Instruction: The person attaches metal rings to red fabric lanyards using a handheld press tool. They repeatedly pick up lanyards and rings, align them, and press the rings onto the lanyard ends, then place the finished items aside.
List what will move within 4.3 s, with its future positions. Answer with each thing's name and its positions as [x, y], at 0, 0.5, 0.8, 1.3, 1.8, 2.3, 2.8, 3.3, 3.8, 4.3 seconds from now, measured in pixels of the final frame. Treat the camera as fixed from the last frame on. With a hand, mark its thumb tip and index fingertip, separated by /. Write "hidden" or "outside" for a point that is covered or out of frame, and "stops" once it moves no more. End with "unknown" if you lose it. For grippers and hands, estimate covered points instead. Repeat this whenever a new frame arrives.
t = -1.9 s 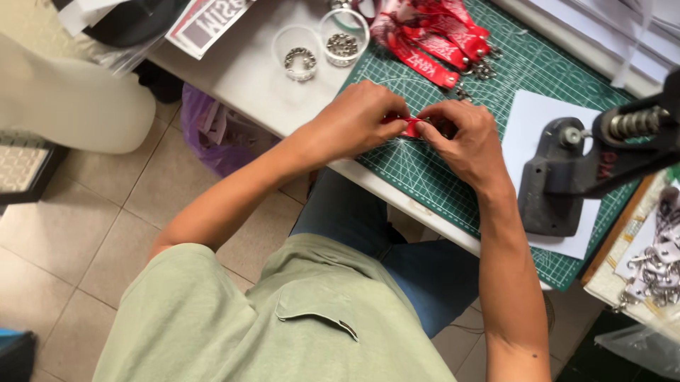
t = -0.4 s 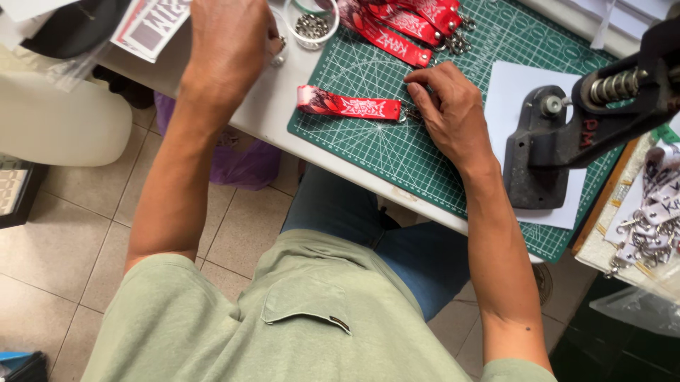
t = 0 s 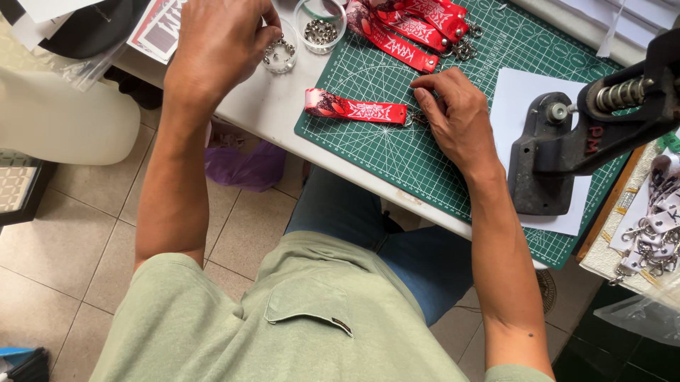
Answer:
red printed lanyard with metal clasp: [360, 109] [360, 109] [360, 109] [360, 109] [360, 109] [380, 111] [387, 84] [395, 91] [391, 105] [389, 121]
small silver rivet post: hidden hidden hidden [318, 40] [412, 89] [427, 79] [422, 79] [441, 77] [416, 91] [429, 79]
left hand: [274, 33]/[268, 28] [267, 44]/[270, 38] [264, 36]/[266, 35] [314, 48]/[312, 37] [412, 96]/[417, 89] [393, 120]/[398, 101] [400, 90]/[402, 77] [405, 96]/[410, 87] [397, 90]/[401, 75] [395, 136]/[394, 114]
right hand: [415, 91]/[415, 84] [417, 90]/[417, 84] [416, 91]/[416, 84] [420, 85]/[422, 75] [418, 100]/[418, 89] [433, 82]/[431, 73] [429, 88]/[428, 79] [449, 75]/[448, 72] [423, 90]/[419, 86] [433, 81]/[431, 78]

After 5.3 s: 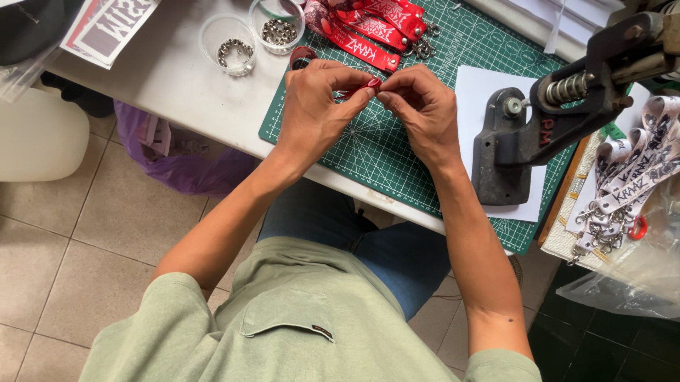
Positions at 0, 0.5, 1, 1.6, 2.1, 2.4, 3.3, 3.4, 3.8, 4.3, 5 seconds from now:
red printed lanyard with metal clasp: [348, 89] [344, 91] [340, 95] [338, 84] [351, 89] [357, 85] [326, 102] [326, 102] [326, 102] [326, 102] [348, 103]
left hand: [374, 90]/[371, 80] [370, 93]/[369, 82] [369, 98]/[369, 86] [359, 100]/[361, 89] [365, 102]/[367, 91] [381, 97]/[378, 89] [296, 35]/[293, 33] [282, 20]/[282, 15] unknown
right hand: [380, 96]/[382, 90] [376, 94]/[380, 81] [374, 97]/[373, 88] [365, 99]/[371, 85] [372, 104]/[373, 90] [384, 98]/[388, 90] [384, 110]/[384, 101] [386, 98]/[387, 87] [386, 90]/[388, 82] [386, 87]/[385, 80] [383, 98]/[385, 89]

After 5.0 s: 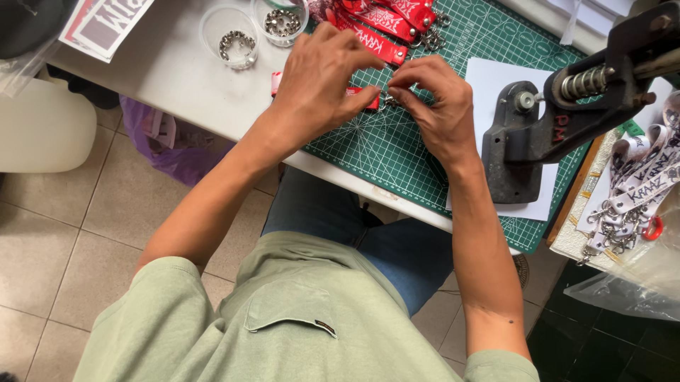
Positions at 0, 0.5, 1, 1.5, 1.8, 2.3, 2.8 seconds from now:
red printed lanyard with metal clasp: [354, 95] [358, 97] [363, 96] [363, 97] [360, 99] [293, 79] [292, 76]
small silver rivet cap: [388, 86] [380, 99] hidden hidden hidden hidden hidden
left hand: [375, 92]/[378, 67] [371, 107]/[367, 88] [377, 102]/[372, 88] [374, 101]/[362, 89] [369, 100]/[352, 93] [300, 87]/[290, 84] [304, 85]/[289, 87]
right hand: [389, 90]/[392, 81] [381, 103]/[381, 93] [376, 103]/[384, 87] [378, 110]/[382, 94] [378, 112]/[383, 98] [315, 98]/[321, 73] [313, 84]/[319, 74]

